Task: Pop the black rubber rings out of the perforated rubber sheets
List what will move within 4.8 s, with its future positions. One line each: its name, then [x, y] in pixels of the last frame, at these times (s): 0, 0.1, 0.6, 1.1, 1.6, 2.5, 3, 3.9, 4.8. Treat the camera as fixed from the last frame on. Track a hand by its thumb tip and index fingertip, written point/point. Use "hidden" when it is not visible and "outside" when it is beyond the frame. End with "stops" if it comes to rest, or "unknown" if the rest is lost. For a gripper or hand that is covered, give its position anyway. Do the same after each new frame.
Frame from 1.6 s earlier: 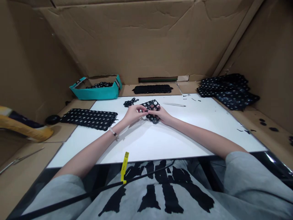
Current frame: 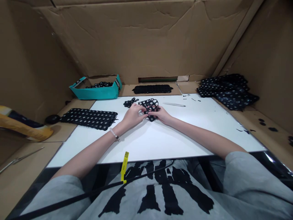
left hand: [147, 114]/[146, 112] [148, 115]/[146, 113] [147, 114]/[146, 113] [135, 104]/[134, 105] [131, 101]/[131, 101] [142, 108]/[143, 112] [126, 101]/[127, 102] [134, 106]/[136, 101] [148, 114]/[146, 113]

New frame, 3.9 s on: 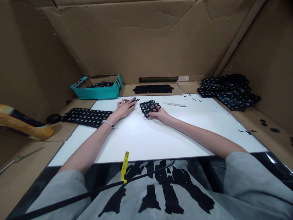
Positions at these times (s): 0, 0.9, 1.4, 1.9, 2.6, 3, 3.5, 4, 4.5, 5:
left hand: [134, 106]/[136, 101] [148, 114]/[146, 113] [148, 114]/[148, 112] [148, 112]/[148, 112] [147, 113]/[148, 111] [148, 115]/[150, 115] [148, 111]/[148, 113] [144, 105]/[143, 109] [146, 110]/[149, 108] [146, 110]/[147, 109]

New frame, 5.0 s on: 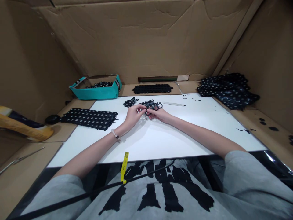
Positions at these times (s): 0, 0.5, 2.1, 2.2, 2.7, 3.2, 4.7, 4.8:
black rubber lattice sheet, mostly emptied: [151, 106] [150, 107] hidden [143, 83] [150, 88] [148, 88] [151, 89] [151, 89]
left hand: [146, 110]/[146, 109] [141, 103]/[140, 102] [147, 123]/[151, 122] [145, 124]/[150, 123] [145, 123]/[149, 123] [114, 107]/[115, 106] [110, 108]/[111, 108] [113, 109]/[115, 108]

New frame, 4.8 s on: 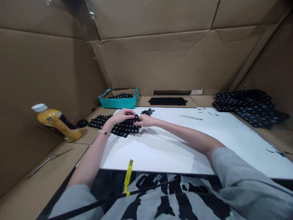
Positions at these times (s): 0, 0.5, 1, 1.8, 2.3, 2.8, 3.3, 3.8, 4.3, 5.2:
black perforated rubber sheet full of rings: [115, 124] [157, 128] [163, 126] [163, 127] [163, 126] [160, 125] [155, 129] stops
left hand: [136, 116]/[136, 116] [130, 116]/[130, 115] [134, 120]/[133, 120] [131, 120]/[130, 117] [146, 127]/[147, 121] [141, 123]/[140, 120] [156, 123]/[157, 119] [177, 122]/[175, 122] stops
right hand: [134, 125]/[140, 127] [177, 127]/[183, 130] [182, 125]/[187, 127] [181, 123]/[186, 127] [181, 119]/[182, 123] [180, 121]/[182, 125] [174, 127]/[179, 131] [179, 122]/[180, 123] [181, 124]/[181, 124] [182, 124]/[180, 124]

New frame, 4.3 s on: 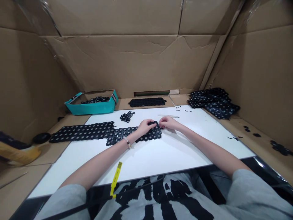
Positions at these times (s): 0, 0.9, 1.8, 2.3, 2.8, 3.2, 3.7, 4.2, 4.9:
right hand: [160, 125]/[160, 126] [161, 125]/[159, 125] [161, 125]/[160, 126] [166, 119]/[164, 118] [168, 118]/[168, 120] [160, 115]/[160, 119] [161, 120]/[161, 119] stops

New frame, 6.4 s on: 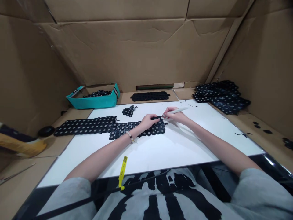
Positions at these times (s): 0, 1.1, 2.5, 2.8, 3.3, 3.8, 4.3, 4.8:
white pen-shaped craft knife: [176, 111] [175, 111] [175, 115] [172, 116] [171, 115] [176, 110] [173, 114] [172, 114]

